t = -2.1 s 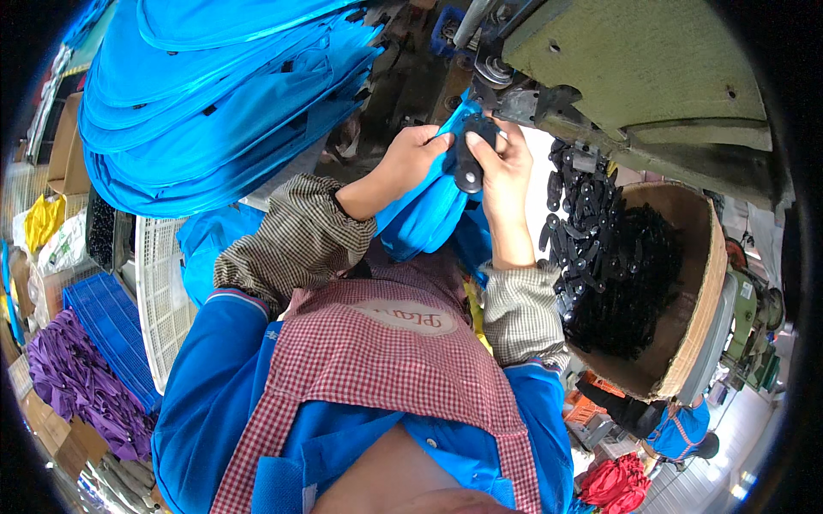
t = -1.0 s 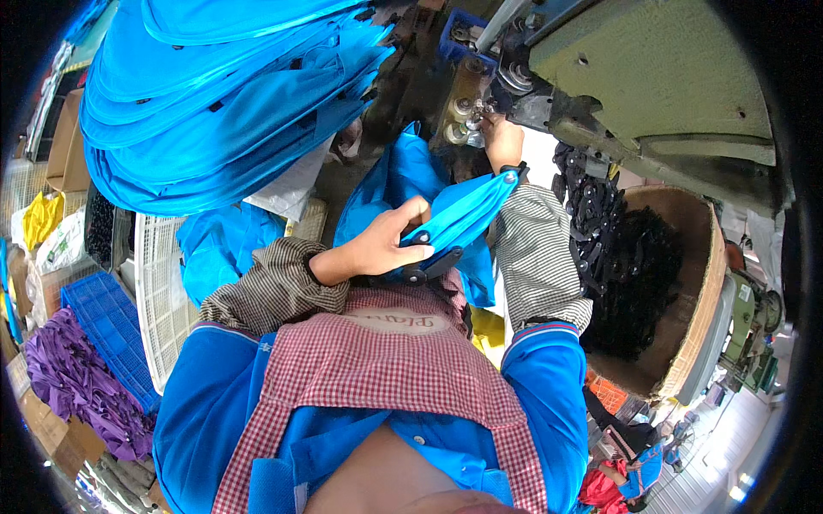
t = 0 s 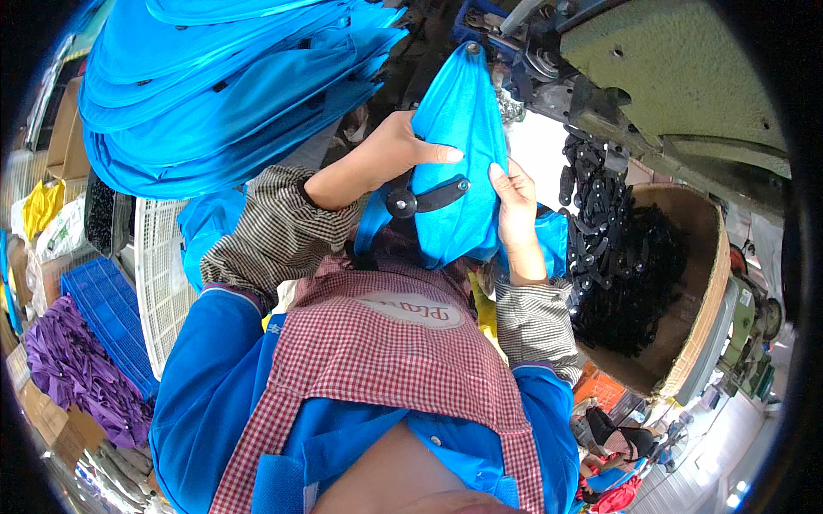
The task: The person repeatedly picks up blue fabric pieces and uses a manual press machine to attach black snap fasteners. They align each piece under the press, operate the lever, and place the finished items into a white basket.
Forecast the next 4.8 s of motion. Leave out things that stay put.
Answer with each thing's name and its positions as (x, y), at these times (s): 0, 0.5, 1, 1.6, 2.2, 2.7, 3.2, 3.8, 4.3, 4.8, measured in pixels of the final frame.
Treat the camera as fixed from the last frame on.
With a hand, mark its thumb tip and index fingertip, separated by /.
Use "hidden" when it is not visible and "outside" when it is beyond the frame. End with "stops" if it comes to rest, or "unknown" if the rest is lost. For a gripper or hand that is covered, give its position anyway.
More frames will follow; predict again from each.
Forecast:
blue fabric canopy: (459, 161) (476, 150) (479, 151) (463, 157) (467, 162) (419, 188) (376, 266) (462, 234) (473, 216) (478, 204)
black plastic hinge: (418, 199) (448, 142) (451, 146) (471, 147) (472, 144) (419, 236) hidden hidden hidden hidden
left hand: (458, 149)/(456, 135) (487, 105)/(491, 98) (486, 103)/(488, 96) (483, 96)/(488, 105) (481, 142)/(486, 132) (423, 234)/(424, 198) (266, 305)/(278, 287) (458, 256)/(451, 226) (484, 219)/(487, 156) (499, 195)/(506, 168)
right hand: (494, 164)/(480, 158) (523, 123)/(510, 118) (518, 116)/(506, 113) (501, 126)/(489, 147) (508, 107)/(510, 101) (505, 101)/(502, 102) (484, 199)/(458, 200) (469, 239)/(473, 221) (490, 205)/(483, 192) (507, 169)/(503, 163)

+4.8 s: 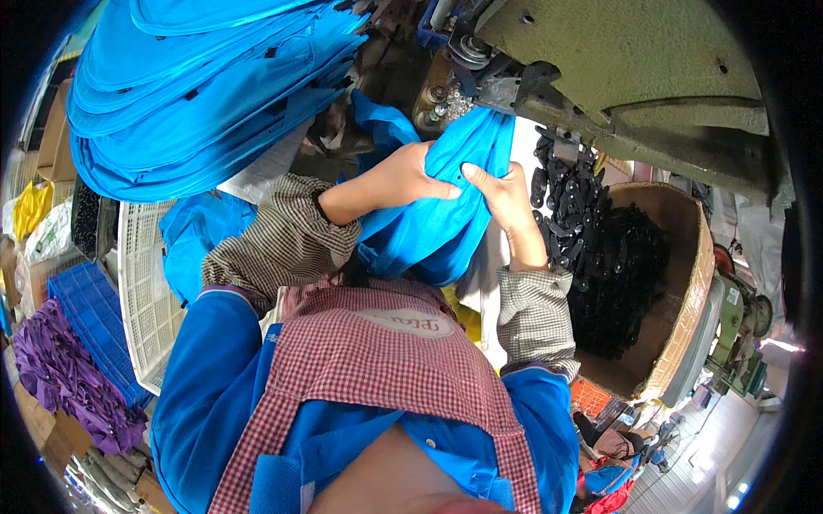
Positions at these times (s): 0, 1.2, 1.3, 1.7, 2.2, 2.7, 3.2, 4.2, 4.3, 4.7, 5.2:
blue fabric canopy: (437, 206) (414, 166) (416, 169) (413, 172) (407, 177) (410, 176) (411, 183) (405, 161) (405, 158) (419, 141) (419, 151)
black plastic hinge: hidden (533, 188) (533, 187) (493, 155) (465, 147) (463, 150) (463, 155) (391, 199) (388, 197) (408, 158) (416, 159)
left hand: (457, 196)/(466, 169) (429, 131)/(428, 126) (428, 130)/(428, 127) (436, 129)/(438, 127) (435, 128)/(441, 131) (434, 127)/(441, 129) (433, 125)/(437, 124) (401, 126)/(421, 120) (414, 131)/(427, 121) (431, 105)/(438, 101) (439, 103)/(443, 104)
right hand: (465, 169)/(463, 164) (527, 193)/(540, 194) (530, 183)/(530, 187) (490, 146)/(480, 138) (471, 129)/(481, 127) (473, 124)/(487, 111) (461, 115)/(472, 110) (436, 161)/(423, 155) (430, 160)/(422, 155) (438, 122)/(432, 119) (451, 118)/(443, 122)

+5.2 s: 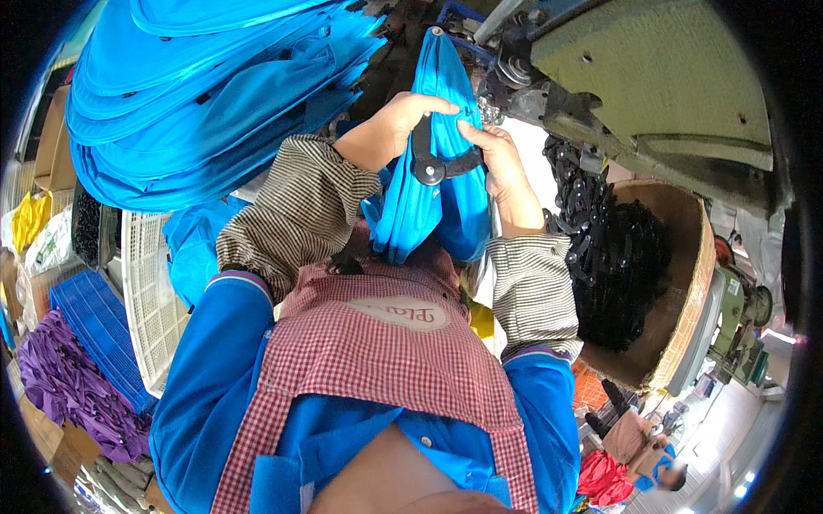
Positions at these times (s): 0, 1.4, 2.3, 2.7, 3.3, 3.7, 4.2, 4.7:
blue fabric canopy: (435, 154) (378, 169) (224, 258) stops
blue fabric canopy: (219, 13) (219, 13) (219, 13) outside (264, 337) (445, 222) (474, 205) (452, 177)
black plastic hinge: (435, 163) (369, 189) hidden hidden hidden hidden hidden hidden
left hand: (456, 109)/(459, 108) (351, 162)/(352, 140) (285, 18)/outside unknown
right hand: (469, 124)/(461, 127) (482, 119)/(491, 116) (492, 110)/(489, 117) (483, 108)/(485, 106) (457, 150)/(457, 130) (465, 179)/(469, 160) (486, 158)/(489, 143) (470, 105)/(474, 93)

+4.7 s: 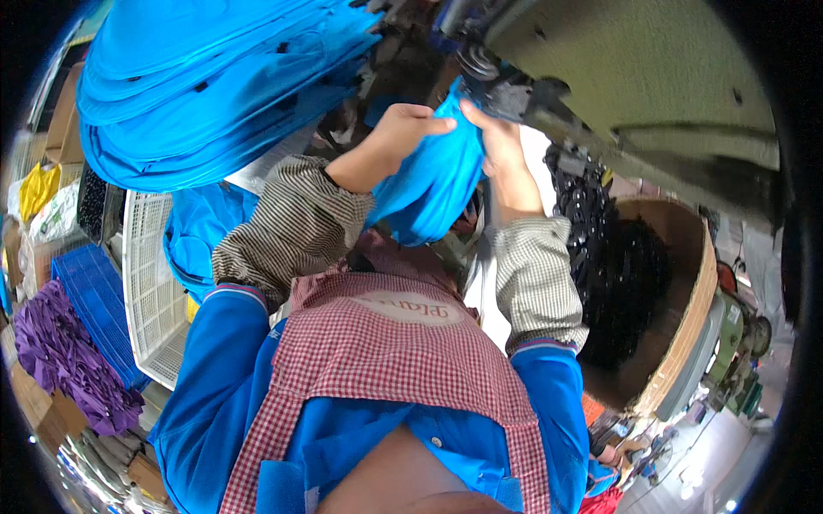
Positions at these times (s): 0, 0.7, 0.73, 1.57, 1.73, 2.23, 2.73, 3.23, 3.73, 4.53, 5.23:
blue fabric canopy: (435, 173) (438, 162) (435, 164) (423, 180) (410, 186) (406, 207) (387, 174) (432, 171) (444, 154) (424, 153) (434, 160)
black plastic hinge: hidden (551, 198) (547, 186) (443, 155) (435, 151) (386, 256) (372, 215) (389, 172) (411, 137) (436, 150) (429, 145)
left hand: (448, 124)/(447, 127) (428, 135)/(434, 138) (429, 137)/(434, 139) (444, 132)/(452, 139) (442, 130)/(453, 136) (403, 242)/(407, 214) (410, 162)/(419, 150) (441, 141)/(436, 129) (456, 108)/(467, 97) (444, 110)/(449, 115) (439, 156)/(445, 145)
right hand: (460, 102)/(466, 90) (541, 207)/(552, 199) (537, 196)/(548, 186) (478, 128)/(485, 117) (468, 116)/(474, 109) (480, 110)/(479, 108) (436, 174)/(426, 170) (506, 156)/(491, 152) (518, 129)/(507, 128) (463, 122)/(458, 145) (488, 114)/(491, 119)

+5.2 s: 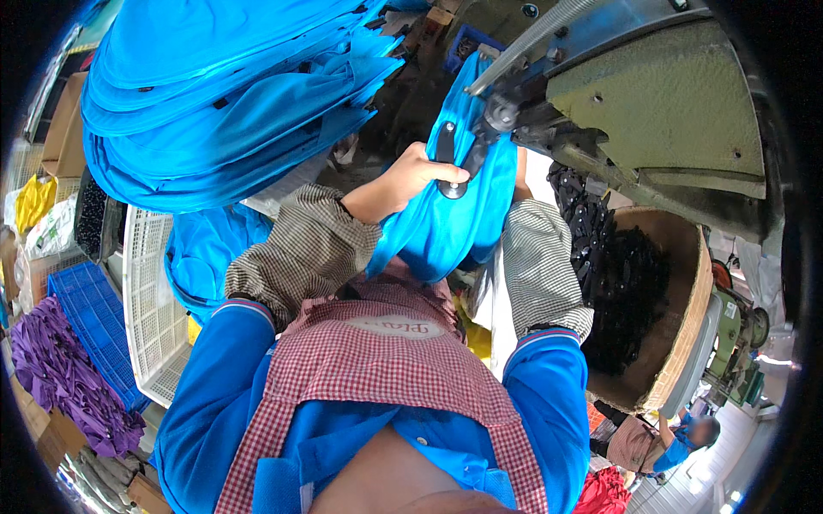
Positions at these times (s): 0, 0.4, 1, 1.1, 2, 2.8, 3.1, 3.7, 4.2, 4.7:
blue fabric canopy: (457, 186) (406, 211) (385, 292) (392, 284) (450, 240) (450, 201) (448, 192) (443, 195) stops
black plastic hinge: (455, 172) (408, 260) hidden hidden hidden hidden hidden hidden hidden hidden
left hand: (466, 183)/(470, 172) (419, 268)/(413, 221) (275, 318)/(282, 304) (283, 310)/(281, 296) (477, 215)/(475, 199) (462, 159)/(457, 158) (455, 159)/(447, 154) (463, 157)/(459, 156) stops
right hand: (499, 139)/(501, 143) (490, 132)/(490, 133) (474, 223)/(454, 229) (477, 233)/(455, 237) (484, 192)/(476, 182) (541, 169)/(547, 169) (518, 210)/(540, 189) (500, 188)/(504, 169) (488, 187)/(485, 157) (489, 133)/(488, 125)

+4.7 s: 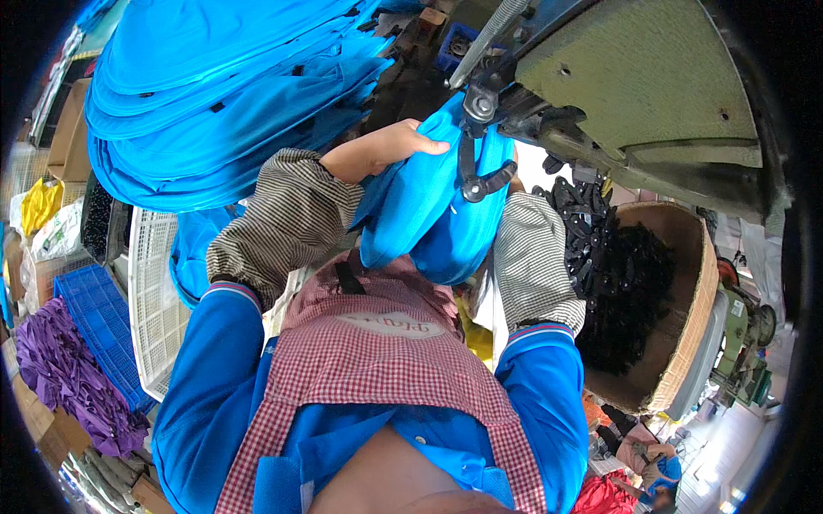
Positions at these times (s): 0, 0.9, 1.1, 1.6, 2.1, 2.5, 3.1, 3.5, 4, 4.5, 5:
blue fabric canopy: (435, 193) (410, 174) (416, 178) (442, 165) (431, 177) (429, 167) (440, 186) (320, 205) (166, 306) (178, 278) (178, 278)
blue fabric canopy: (225, 36) (225, 36) (225, 36) (225, 36) (225, 36) (225, 36) (225, 36) (225, 36) (225, 36) (224, 24) (85, 328)
black plastic hinge: (477, 177) (401, 219) (404, 212) (436, 189) (449, 180) (465, 183) (452, 168) (335, 210) (191, 324) hidden hidden
left hand: (453, 148)/(451, 148) (416, 160)/(433, 150) (431, 156)/(446, 142) (470, 129)/(470, 128) (465, 126)/(465, 128) (447, 168)/(447, 151) (452, 144)/(456, 139) (318, 181)/(318, 160) (233, 292)/(220, 284) (289, 26)/(277, 24) unknown
right hand: (485, 130)/(484, 122) (472, 155)/(466, 157) (449, 185)/(441, 179) (476, 151)/(465, 154) (474, 170)/(465, 184) (488, 162)/(479, 177) (488, 138)/(490, 136) (493, 135)/(497, 132) (499, 126)/(499, 128) (484, 123)/(485, 127) (489, 115)/(478, 117)

